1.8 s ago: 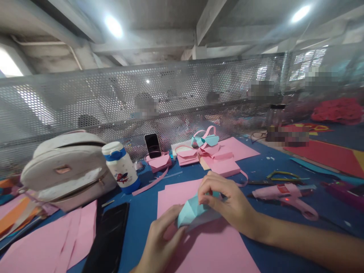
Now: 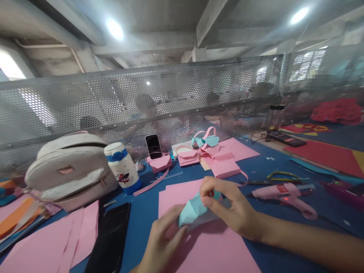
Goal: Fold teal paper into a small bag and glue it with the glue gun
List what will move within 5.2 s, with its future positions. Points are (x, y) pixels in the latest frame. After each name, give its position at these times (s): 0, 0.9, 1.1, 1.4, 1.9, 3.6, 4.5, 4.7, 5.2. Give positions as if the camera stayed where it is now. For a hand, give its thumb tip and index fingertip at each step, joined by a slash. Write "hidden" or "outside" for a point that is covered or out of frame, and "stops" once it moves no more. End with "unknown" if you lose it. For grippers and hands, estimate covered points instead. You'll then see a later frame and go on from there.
teal folded paper bag: (197, 210) (206, 204) (207, 202) (206, 204) (199, 215) (203, 222) (196, 203) (181, 195) (180, 196)
left hand: (190, 225)/(194, 212) (187, 219)/(192, 204) (186, 219)/(190, 205) (189, 223)/(187, 194) (210, 248)/(203, 244) outside/(171, 249) (204, 225)/(172, 180) (192, 211)/(163, 180) (195, 218)/(169, 181)

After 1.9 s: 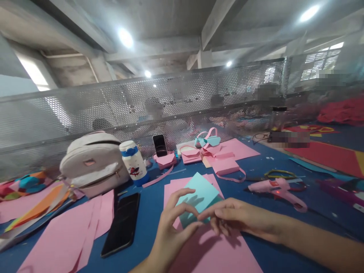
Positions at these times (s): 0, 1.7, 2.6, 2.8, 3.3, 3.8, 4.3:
teal folded paper bag: (197, 197) (201, 206) (195, 190) (183, 184) (182, 184) (191, 189) (191, 190)
left hand: (204, 220)/(199, 220) (170, 258)/(173, 222) (202, 209)/(176, 173) (192, 197)/(168, 172) (193, 200)/(173, 173) (199, 207)/(180, 174) (188, 196)/(175, 176)
right hand: (212, 211)/(198, 219) (210, 197)/(219, 197) (191, 172)/(190, 174) (200, 164)/(199, 148) (194, 204)/(188, 176) (196, 217)/(188, 178) (198, 219)/(188, 199)

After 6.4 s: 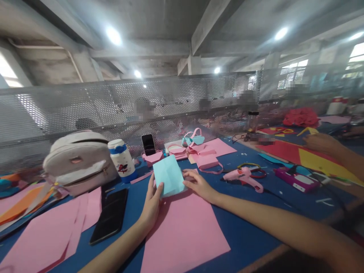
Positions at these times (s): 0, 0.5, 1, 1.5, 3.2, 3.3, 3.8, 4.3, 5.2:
teal folded paper bag: (169, 177) (175, 181) (175, 186) (174, 186) (177, 184) (176, 185) (177, 186) (175, 185) (171, 188)
left hand: (163, 181)/(160, 172) (168, 183)/(159, 170) (181, 204)/(181, 182) (180, 202)/(181, 179) (178, 198)/(177, 179) (177, 198)/(177, 178) (177, 199)/(178, 181) (176, 198)/(181, 182) (180, 202)/(183, 182)
right hand: (182, 182)/(182, 178) (182, 181)/(189, 186) (179, 185)/(187, 191) (177, 193)/(183, 193) (183, 179)/(180, 186) (182, 182)/(178, 187) (179, 201)/(175, 188) (179, 193)/(178, 196) (177, 205)/(176, 201)

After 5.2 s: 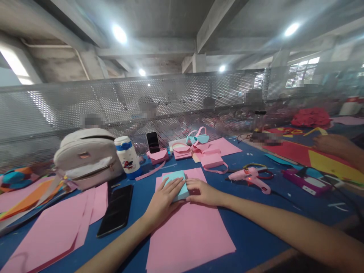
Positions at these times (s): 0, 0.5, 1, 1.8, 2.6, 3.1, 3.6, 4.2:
teal folded paper bag: (176, 186) (176, 182) (177, 180) (177, 177) (178, 178) (178, 178) (180, 181) (177, 176)
left hand: (184, 200)/(188, 180) (176, 190)/(180, 177) (178, 193)/(184, 179) (178, 193)/(183, 177) (174, 190)/(171, 170) (176, 192)/(180, 180) (176, 195)/(181, 181) (173, 189)/(167, 169)
right hand: (182, 202)/(181, 199) (184, 190)/(181, 188) (189, 184)/(185, 177) (189, 190)/(179, 177) (188, 190)/(183, 173) (189, 187)/(184, 182) (188, 184)/(187, 180) (192, 177)/(185, 175)

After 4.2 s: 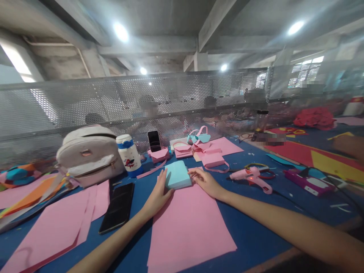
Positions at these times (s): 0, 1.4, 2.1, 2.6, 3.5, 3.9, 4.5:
teal folded paper bag: (178, 175) (182, 174) (184, 182) stops
left hand: (174, 187)/(168, 167) (170, 189)/(176, 171) (184, 198)/(185, 177) stops
right hand: (192, 176)/(186, 174) (188, 180)/(187, 180) (182, 198)/(182, 185) (183, 196)/(187, 187) (183, 198)/(182, 181) stops

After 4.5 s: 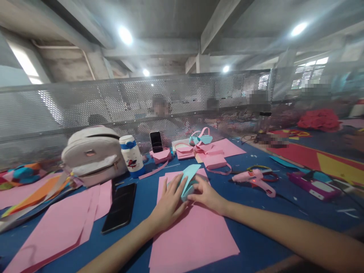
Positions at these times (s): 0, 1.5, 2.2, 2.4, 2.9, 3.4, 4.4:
left hand: (186, 198)/(190, 176) (182, 194)/(192, 180) (184, 198)/(183, 174) (180, 193)/(186, 182) (180, 192)/(184, 182) (179, 185)/(173, 167) (188, 202)/(186, 182)
right hand: (186, 198)/(185, 179) (188, 188)/(189, 188) (189, 184)/(192, 183) (189, 184)/(191, 182) (189, 185)/(189, 182) (192, 179)/(194, 177) (188, 195)/(189, 191)

